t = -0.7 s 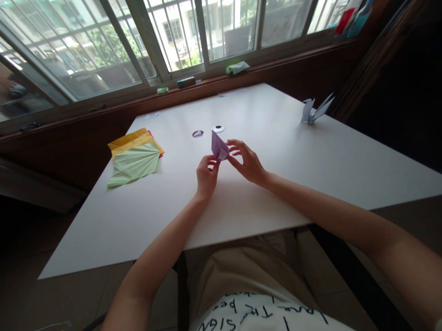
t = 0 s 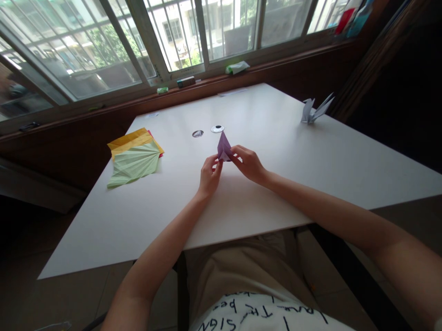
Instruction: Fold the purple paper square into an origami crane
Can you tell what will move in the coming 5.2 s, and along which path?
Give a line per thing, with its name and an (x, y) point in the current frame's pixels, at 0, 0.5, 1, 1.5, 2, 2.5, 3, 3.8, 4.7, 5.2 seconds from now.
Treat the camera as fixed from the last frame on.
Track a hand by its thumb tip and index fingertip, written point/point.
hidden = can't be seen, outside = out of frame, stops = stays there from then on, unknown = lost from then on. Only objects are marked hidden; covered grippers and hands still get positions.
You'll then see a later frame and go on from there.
purple origami paper: (224, 148) (223, 149) (222, 148) (221, 148) (221, 161) (222, 162) (220, 162) (222, 164) stops
left hand: (222, 160)/(223, 156) (221, 160)/(217, 159) (219, 159)/(215, 160) (220, 160)/(215, 161) (216, 156)/(216, 161) (219, 160)/(219, 160) (217, 159)/(217, 159) (218, 160)/(219, 161) (218, 159)/(221, 160) (219, 161)/(222, 163)
right hand: (229, 155)/(228, 157) (228, 156)/(226, 148) (228, 159)/(226, 145) (228, 158)/(226, 146) (229, 159)/(227, 159) (229, 162)/(226, 163) (229, 163)/(226, 164) (228, 162)/(228, 164) stops

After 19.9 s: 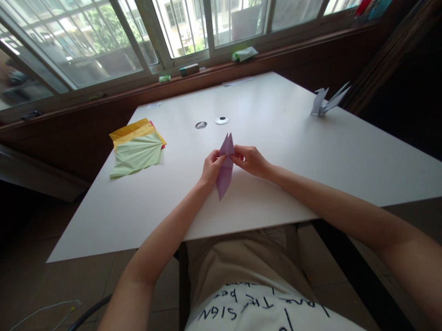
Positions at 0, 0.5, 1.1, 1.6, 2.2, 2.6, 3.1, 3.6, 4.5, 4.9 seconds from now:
purple origami paper: (226, 164) (227, 162) (229, 160) (226, 156) (227, 154) (228, 149) (227, 148) (229, 154) (224, 157) (223, 156)
left hand: (227, 155)/(226, 157) (231, 162)/(230, 162) (229, 152)/(230, 159) (226, 149)/(227, 153) (224, 156)/(226, 151) (225, 155)/(228, 150) (227, 152)/(228, 153) (226, 151)/(228, 152) (228, 152)/(224, 148) (228, 152)/(224, 148)
right hand: (231, 156)/(238, 160) (233, 159)/(236, 163) (230, 149)/(234, 155) (231, 150)/(231, 154) (232, 147)/(233, 149) (231, 150)/(231, 151) (230, 150)/(231, 152) (231, 148)/(233, 151) (229, 156)/(229, 153) (228, 156)/(228, 154)

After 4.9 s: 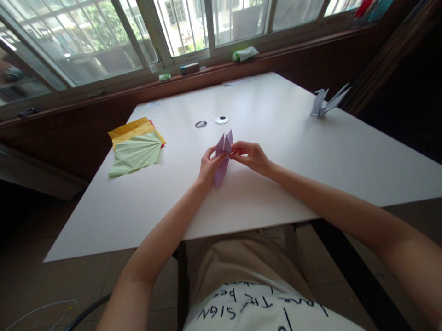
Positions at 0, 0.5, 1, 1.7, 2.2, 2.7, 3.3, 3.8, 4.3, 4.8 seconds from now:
purple origami paper: (223, 155) (227, 149) (227, 144) (222, 142) (226, 140) stops
right hand: (228, 156)/(228, 154) (234, 145)/(236, 144) (231, 153)/(231, 152) (228, 158)/(228, 160) (227, 156)/(227, 159) (228, 152)/(230, 157) (230, 151)/(232, 155) (228, 156)/(227, 158) (227, 157)/(228, 159) (227, 154)/(231, 158)

